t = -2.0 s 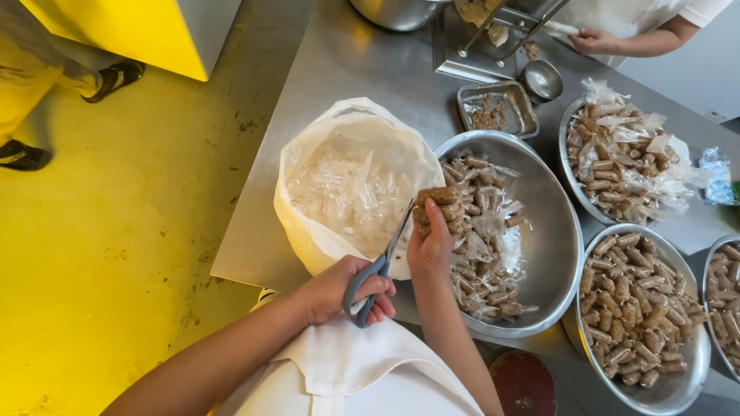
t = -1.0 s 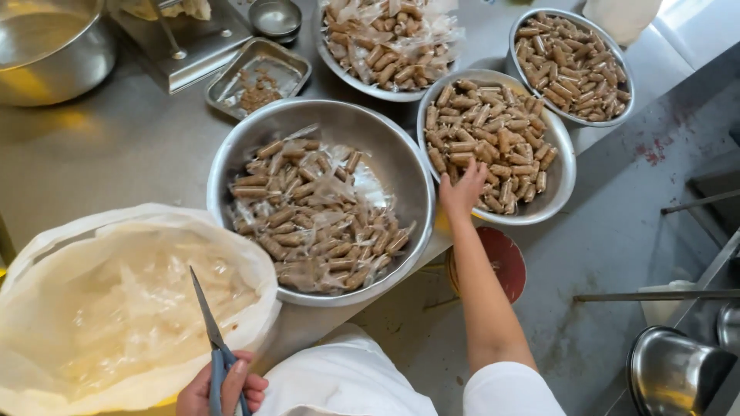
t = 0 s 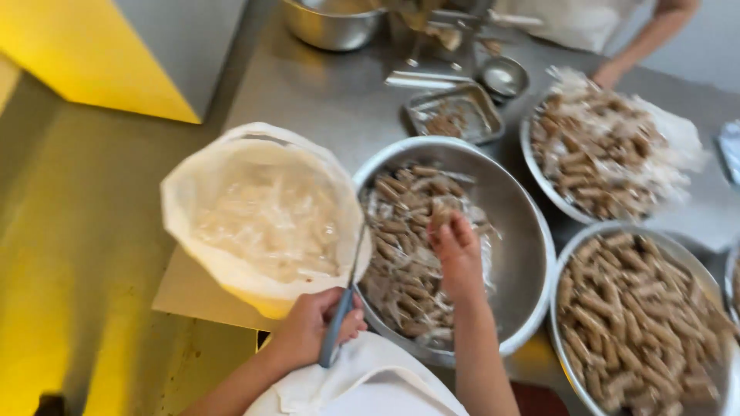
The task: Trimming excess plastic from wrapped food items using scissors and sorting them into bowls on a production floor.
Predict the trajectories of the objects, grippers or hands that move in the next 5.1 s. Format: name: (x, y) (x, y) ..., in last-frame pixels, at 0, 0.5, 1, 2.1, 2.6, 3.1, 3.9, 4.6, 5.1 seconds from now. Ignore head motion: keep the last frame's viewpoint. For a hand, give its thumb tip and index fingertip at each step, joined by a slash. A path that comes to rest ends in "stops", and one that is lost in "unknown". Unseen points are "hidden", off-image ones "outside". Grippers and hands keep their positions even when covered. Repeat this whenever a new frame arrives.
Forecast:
grey-handled scissors: (348, 295) (284, 301) (233, 292) (353, 281) (360, 278) (367, 275) (348, 277) (359, 273) (330, 278)
single wrapped brown roll: (442, 216) (322, 235) (439, 239) hidden hidden hidden hidden hidden hidden
bunch of wrapped brown rolls: hidden hidden hidden hidden (482, 228) (458, 261) (464, 224) (500, 231) (414, 217)
left hand: (363, 315)/(362, 315) (289, 330)/(282, 333) (248, 304)/(247, 316) (360, 302)/(361, 304) unknown
right hand: (442, 227)/(442, 213) (326, 244)/(321, 222) (433, 245)/(439, 235) (407, 285)/(403, 265) (485, 239)/(482, 226) (456, 265)/(466, 252) (452, 238)/(464, 230) (495, 228)/(497, 218) (418, 230)/(420, 215)

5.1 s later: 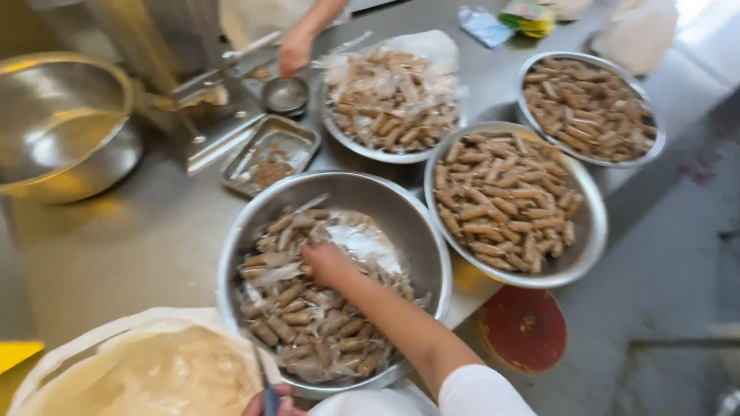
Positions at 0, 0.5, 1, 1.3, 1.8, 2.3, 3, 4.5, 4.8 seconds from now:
grey-handled scissors: (267, 393) (251, 414) outside outside outside outside outside outside outside
bunch of wrapped brown rolls: (308, 259) (384, 257) (353, 278) (260, 355) (222, 383) (218, 395) (226, 370) (245, 313) (234, 327)
left hand: (290, 390)/(292, 382) outside outside outside outside outside outside outside outside
right hand: (320, 266)/(312, 253) (387, 240)/(392, 242) (342, 296)/(348, 260) (249, 388)/(242, 348) (230, 400)/(211, 371) outside/(202, 396) (241, 376)/(217, 364) (238, 315)/(237, 301) (226, 331)/(228, 312)

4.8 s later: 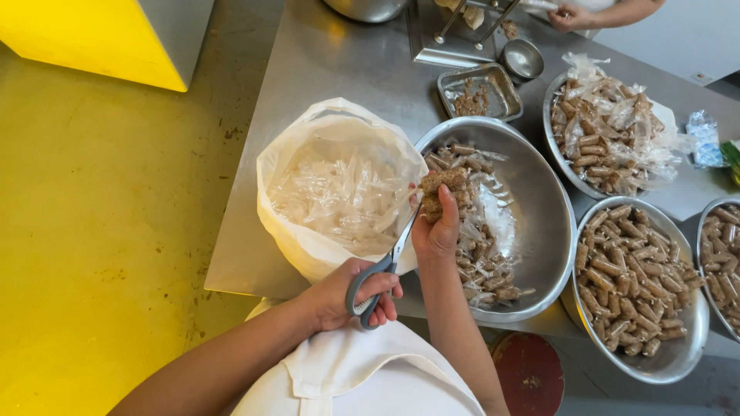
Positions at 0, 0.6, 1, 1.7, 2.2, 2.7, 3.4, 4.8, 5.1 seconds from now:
grey-handled scissors: (387, 265) (389, 272) (386, 270) (374, 267) (351, 263) (452, 253) (449, 242) (451, 236) (448, 243)
bunch of wrapped brown rolls: (439, 191) (447, 193) (439, 201) (435, 211) (646, 290) hidden hidden hidden hidden
bunch of wrapped brown rolls: hidden hidden hidden hidden hidden hidden (483, 166) (484, 254) (501, 240)
left hand: (399, 280)/(398, 297) (401, 291)/(401, 306) (397, 288)/(398, 300) (383, 281)/(384, 296) (355, 285)/(359, 295) (460, 275)/(456, 278) (463, 258)/(460, 260) stops
right hand: (439, 189)/(438, 178) (451, 191)/(446, 181) (441, 197)/(441, 188) (436, 206)/(438, 203) (635, 277)/(662, 310) (738, 311)/outside (490, 180)/(486, 160) (482, 262)/(486, 258) (490, 248)/(489, 246)

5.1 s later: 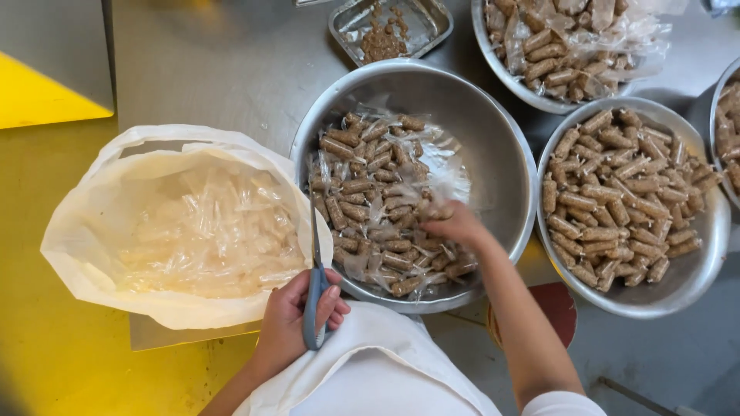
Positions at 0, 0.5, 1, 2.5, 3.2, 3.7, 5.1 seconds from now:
grey-handled scissors: (316, 273) (306, 252) (323, 258) (194, 337) (195, 340) (200, 328) (200, 363)
bunch of wrapped brown rolls: (435, 213) (398, 134) (344, 197) (264, 250) (272, 238) (260, 257) (255, 227)
left hand: (337, 289)/(340, 285) (328, 267)/(331, 262) (342, 276)/(342, 270) (193, 376)/(196, 367) (190, 379)/(200, 366) (200, 367)/(215, 354) (210, 395)/(223, 401)
right hand: (422, 227)/(424, 222) (402, 143)/(406, 124) (352, 212)/(344, 191) (265, 274)/(265, 249) (287, 249)/(274, 233) (279, 255)/(252, 242) (256, 222)/(250, 200)

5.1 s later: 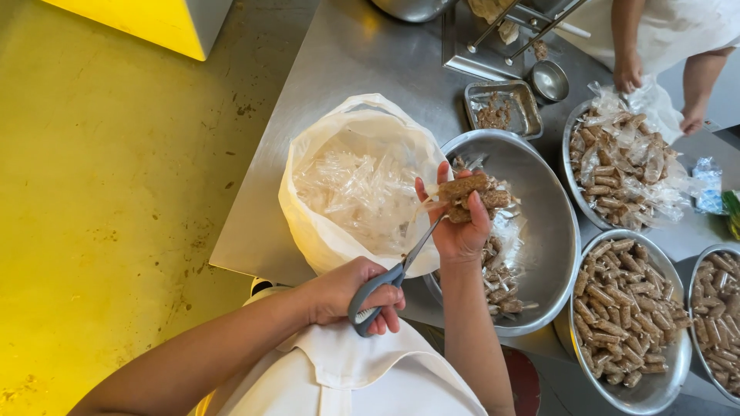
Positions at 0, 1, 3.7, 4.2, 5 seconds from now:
grey-handled scissors: (395, 274) (394, 260) (447, 242) (452, 252) (450, 251)
bunch of wrapped brown rolls: (468, 196) (449, 206) (649, 295) hidden hidden
bunch of wrapped brown rolls: hidden hidden hidden (488, 210) (527, 189)
left hand: (403, 300)/(401, 311) (403, 280)/(403, 290) (457, 260)/(452, 263) (463, 269)/(459, 274) (462, 269)/(458, 271)
right hand: (473, 193)/(478, 177) (460, 198)/(453, 191) (638, 283)/(671, 294) (487, 225)/(491, 216) (517, 198)/(523, 186)

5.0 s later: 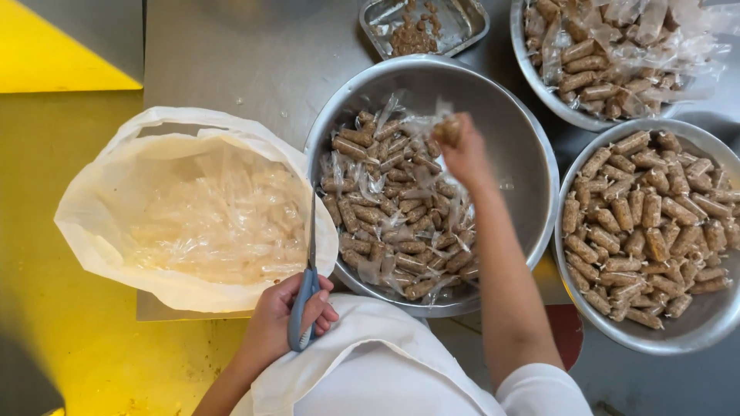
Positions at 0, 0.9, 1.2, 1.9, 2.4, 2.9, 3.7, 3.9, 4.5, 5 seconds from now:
grey-handled scissors: (310, 273) (307, 287) (308, 285) (281, 306) (196, 327) (197, 313) (181, 313) (177, 311) (138, 303) (157, 349)
bunch of wrapped brown rolls: (446, 131) (431, 183) (469, 159) (411, 172) (277, 236) (263, 228) (269, 218) (270, 222) (224, 219) (235, 177)
left hand: (328, 292)/(331, 292) (326, 305)/(329, 303) (326, 307)/(330, 305) (287, 337)/(274, 330) (190, 364)/(198, 353) (190, 347)/(193, 340) (173, 354)/(180, 349) (170, 350)/(180, 345) (140, 343)/(163, 327) (160, 386)/(169, 391)
right hand: (436, 146)/(440, 128) (434, 203)/(429, 171) (467, 175)/(465, 162) (391, 193)/(396, 169) (270, 268)/(261, 231) (262, 261)/(254, 226) (280, 236)/(275, 214) (288, 227)/(278, 214) (224, 247)/(210, 211) (235, 172)/(237, 149)

